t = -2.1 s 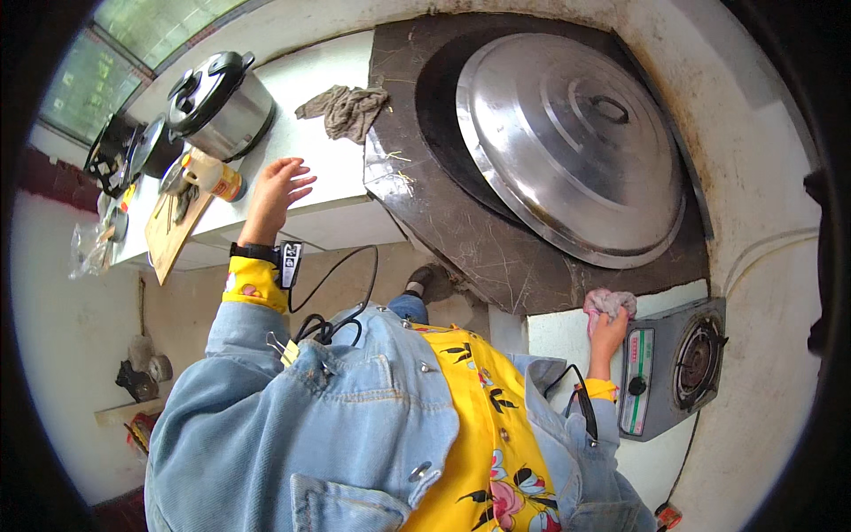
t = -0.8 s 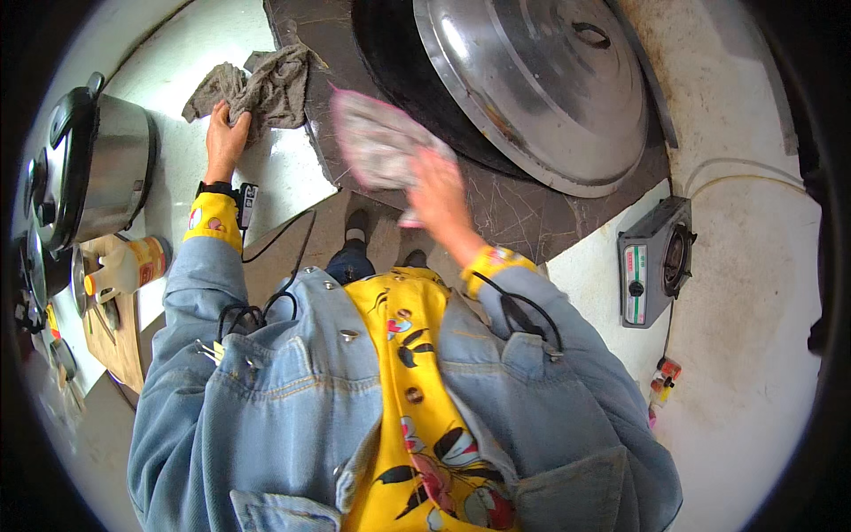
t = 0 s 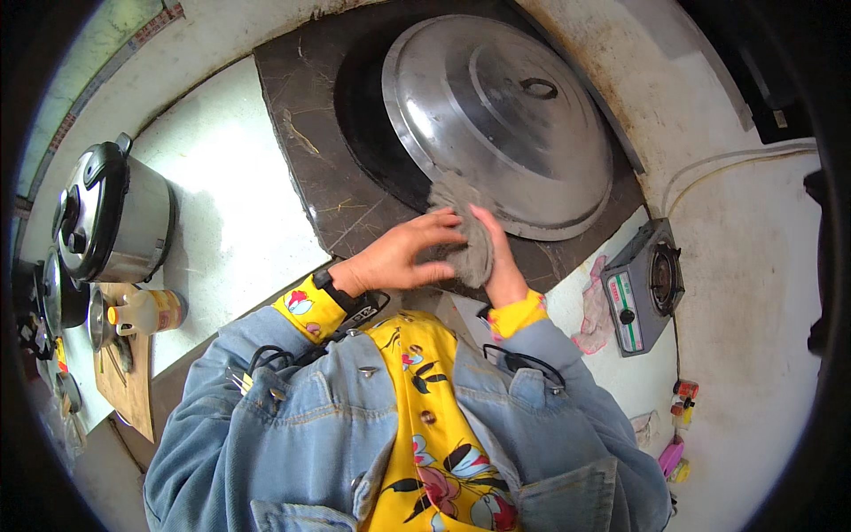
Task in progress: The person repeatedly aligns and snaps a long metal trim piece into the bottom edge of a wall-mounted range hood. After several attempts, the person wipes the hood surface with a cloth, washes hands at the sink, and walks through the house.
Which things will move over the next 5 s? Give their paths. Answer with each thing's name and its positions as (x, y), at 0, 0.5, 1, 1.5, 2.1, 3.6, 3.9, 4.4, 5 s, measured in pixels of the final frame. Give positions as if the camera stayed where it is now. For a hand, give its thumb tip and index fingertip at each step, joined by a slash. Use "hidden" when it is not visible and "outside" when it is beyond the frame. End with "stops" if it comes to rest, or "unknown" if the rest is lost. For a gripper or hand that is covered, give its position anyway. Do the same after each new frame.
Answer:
gray-brown rag: (465, 233) (600, 301) (610, 296) (609, 255) (532, 168) (562, 258) (555, 387) (556, 499) outside
large metal wok lid: (499, 126) (494, 119) (532, 98) (469, 112) (454, 116) (525, 164) stops
left hand: (441, 259)/(452, 229) (426, 146)/(431, 150) (507, 123)/(506, 110) (381, 121)/(385, 116) (358, 136)/(339, 116) (393, 168)/(404, 157) (514, 249)/(532, 246) (610, 430)/(618, 436) (621, 512)/(624, 514)
right hand: (488, 214)/(460, 206) (626, 307)/(613, 282) (641, 297)/(627, 279) (638, 257)/(623, 235) (546, 162)/(544, 146) (577, 263)/(587, 242) (592, 386)/(585, 370) (565, 509)/(573, 496) outside

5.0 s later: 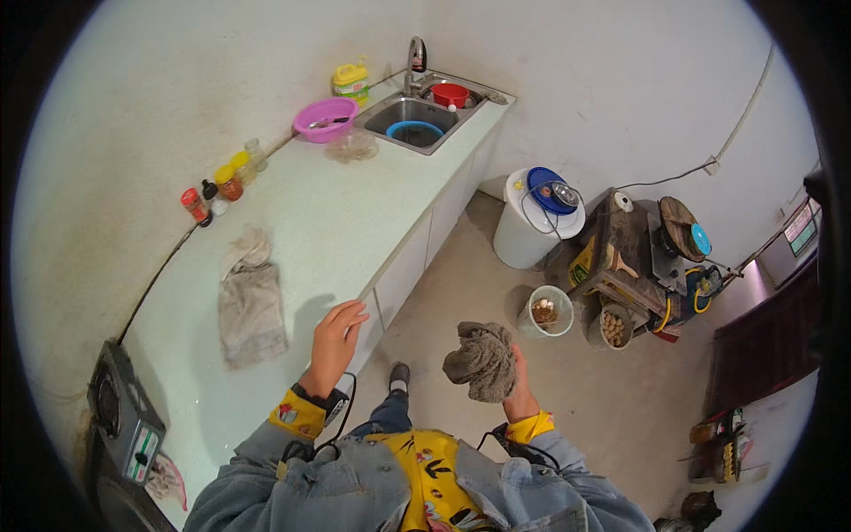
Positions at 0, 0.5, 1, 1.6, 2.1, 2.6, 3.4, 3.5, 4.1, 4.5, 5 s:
gray-brown rag: (483, 359) (532, 244) (438, 140) (443, 147) (443, 147) (422, 148) (383, 162) stops
left hand: (361, 320)/(365, 305) (429, 183)/(438, 169) (441, 182)/(447, 172) (603, 240)/(606, 235) (602, 171)/(604, 166) (434, 160)/(433, 155) (398, 115)/(395, 120) (398, 138)/(398, 144) (397, 148)/(401, 150) (399, 143)/(405, 145) (412, 146)/(405, 152)
right hand: (510, 339)/(487, 332) (551, 232)/(536, 227) (462, 176)/(461, 175) (634, 324)/(631, 331) (619, 257)/(616, 261) (510, 152)/(507, 155) (408, 118)/(408, 119) (406, 145)/(404, 145) (400, 153)/(402, 153) (402, 156)/(405, 154) (404, 159)/(409, 159)

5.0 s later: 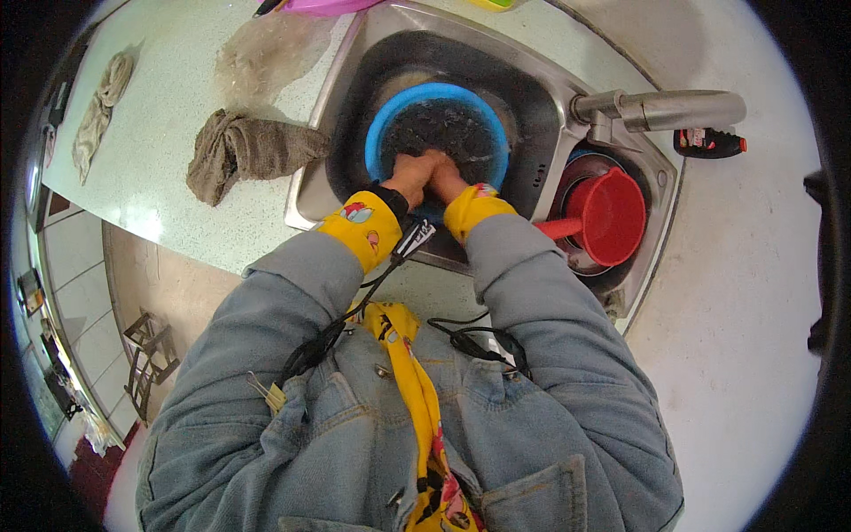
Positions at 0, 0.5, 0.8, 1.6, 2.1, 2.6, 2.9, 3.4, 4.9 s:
left hand: (440, 159)/(436, 147) (444, 134)/(447, 137) (452, 164)/(452, 158) (410, 179)/(408, 161) (445, 146)/(448, 165) (455, 116)/(449, 110) (502, 100)/(500, 120) (539, 102)/(558, 132) (525, 118)/(517, 126)
right hand: (415, 149)/(418, 159) (411, 148)/(417, 156) (415, 157)/(421, 169) (419, 141)/(410, 144) (432, 126)/(407, 138) (575, 130)/(589, 112) (604, 143)/(606, 143) (541, 114)/(532, 118) (520, 89)/(499, 94)

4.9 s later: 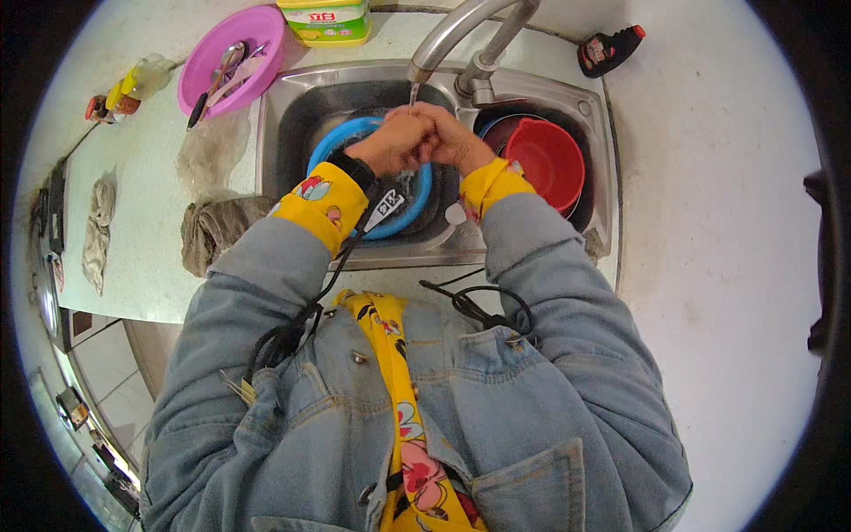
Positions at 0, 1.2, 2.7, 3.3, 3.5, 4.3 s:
metal faucet lever: (496, 102) (496, 102) (490, 73) hidden hidden hidden
left hand: (427, 126)/(421, 137) (397, 84)/(414, 90) (419, 138)/(426, 132) (315, 182)/(326, 180) (206, 255)/(217, 254) (237, 496)/(231, 497)
right hand: (403, 107)/(387, 120) (395, 83)/(382, 81) (493, 69)/(503, 76) (355, 92)/(355, 89) (194, 141)/(205, 153) (143, 413)/(144, 407)

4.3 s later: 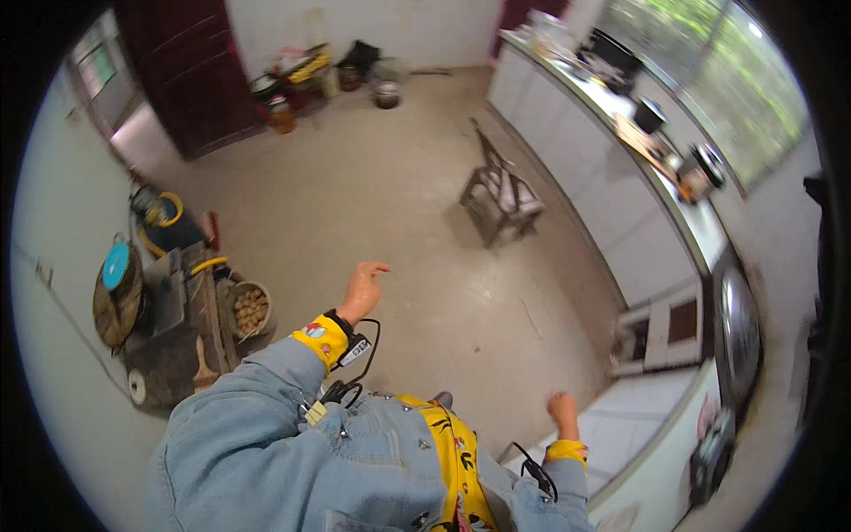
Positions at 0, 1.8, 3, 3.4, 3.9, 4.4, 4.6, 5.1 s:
left hand: (374, 282)/(386, 272) (183, 131)/(183, 133) (107, 158)/(105, 159) (106, 153)/(104, 154) (112, 125)/(112, 125) (128, 103)/(128, 102) (134, 91)/(133, 91) (145, 74)/(145, 72)
right hand: (548, 389)/(548, 388) (239, 86)/(243, 83) (132, 121)/(134, 121) (130, 124)/(130, 124) (135, 104)/(134, 105) (147, 80)/(147, 79) (148, 68)/(148, 67) (171, 56)/(172, 57)

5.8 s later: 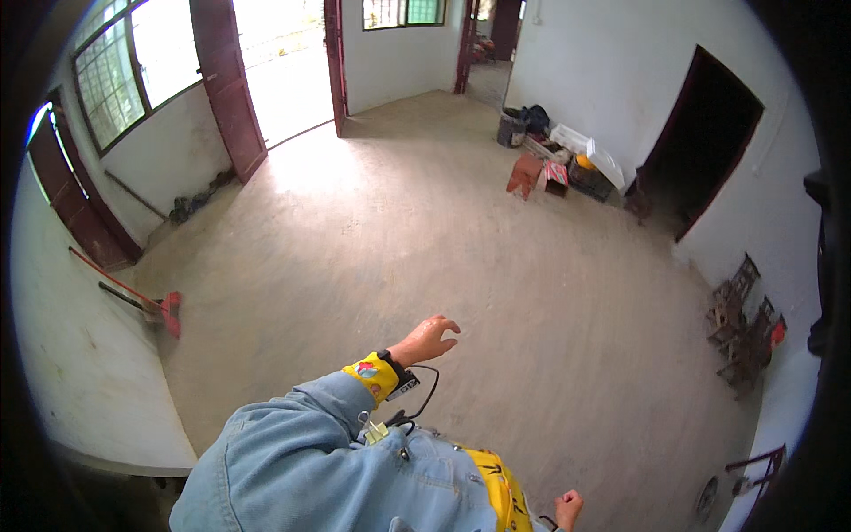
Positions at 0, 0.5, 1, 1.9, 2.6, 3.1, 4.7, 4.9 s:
left hand: (454, 342)/(457, 332) (411, 289)/(418, 281) (414, 227)/(413, 225) (419, 157)/(417, 156) (425, 135)/(423, 136) (437, 109)/(435, 109) (459, 80)/(460, 80) (467, 80)/(468, 80)
right hand: (560, 501)/(565, 501) (598, 317)/(593, 314) (543, 263)/(545, 261) (505, 165)/(505, 170) (503, 147)/(504, 146) (496, 127)/(495, 127) (490, 90)/(490, 90) (493, 88)/(494, 89)

